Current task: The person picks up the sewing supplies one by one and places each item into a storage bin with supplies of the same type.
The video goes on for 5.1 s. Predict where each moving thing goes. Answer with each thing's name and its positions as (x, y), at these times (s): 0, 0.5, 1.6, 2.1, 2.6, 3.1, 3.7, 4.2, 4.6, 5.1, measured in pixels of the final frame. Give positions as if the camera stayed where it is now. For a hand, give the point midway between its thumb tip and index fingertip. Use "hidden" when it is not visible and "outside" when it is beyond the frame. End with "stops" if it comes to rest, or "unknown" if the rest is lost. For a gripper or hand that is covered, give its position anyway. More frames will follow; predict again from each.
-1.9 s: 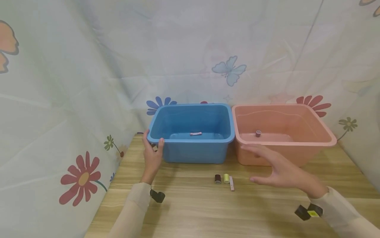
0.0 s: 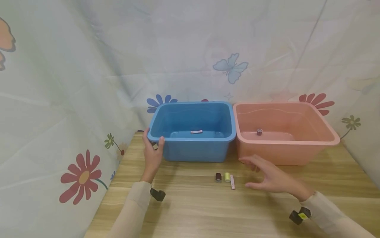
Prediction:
right hand: (237, 171) (235, 173) (228, 175) (227, 177) (226, 178) stops

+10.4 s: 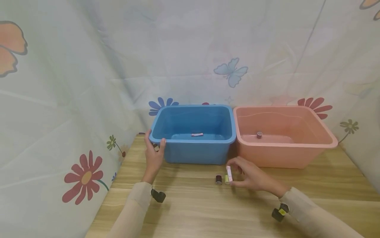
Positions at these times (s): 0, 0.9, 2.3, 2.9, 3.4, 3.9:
small white and pink rectangular sewing item: (229, 174) (229, 169) (228, 163) (228, 157) (227, 154) (226, 151)
right hand: (224, 172) (223, 169) (222, 162) (222, 157) (222, 154) (220, 151)

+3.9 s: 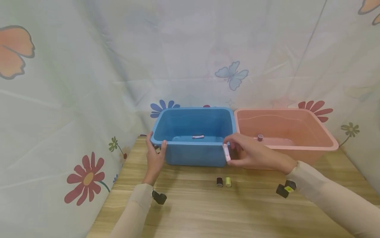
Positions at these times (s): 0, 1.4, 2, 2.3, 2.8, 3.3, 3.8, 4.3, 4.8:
small white and pink rectangular sewing item: (227, 153) (222, 132) (220, 127) (219, 124) (216, 119) (213, 116) (210, 114) (207, 112) (204, 112)
right hand: (221, 153) (217, 134) (215, 128) (214, 125) (211, 120) (208, 118) (205, 115) (202, 113) (199, 114)

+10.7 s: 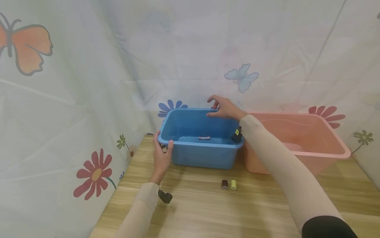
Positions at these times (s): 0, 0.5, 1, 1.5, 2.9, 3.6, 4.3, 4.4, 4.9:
right hand: (203, 109) (205, 108) (210, 107) (212, 107) (228, 113) (234, 119) (239, 126) (240, 127) (245, 132)

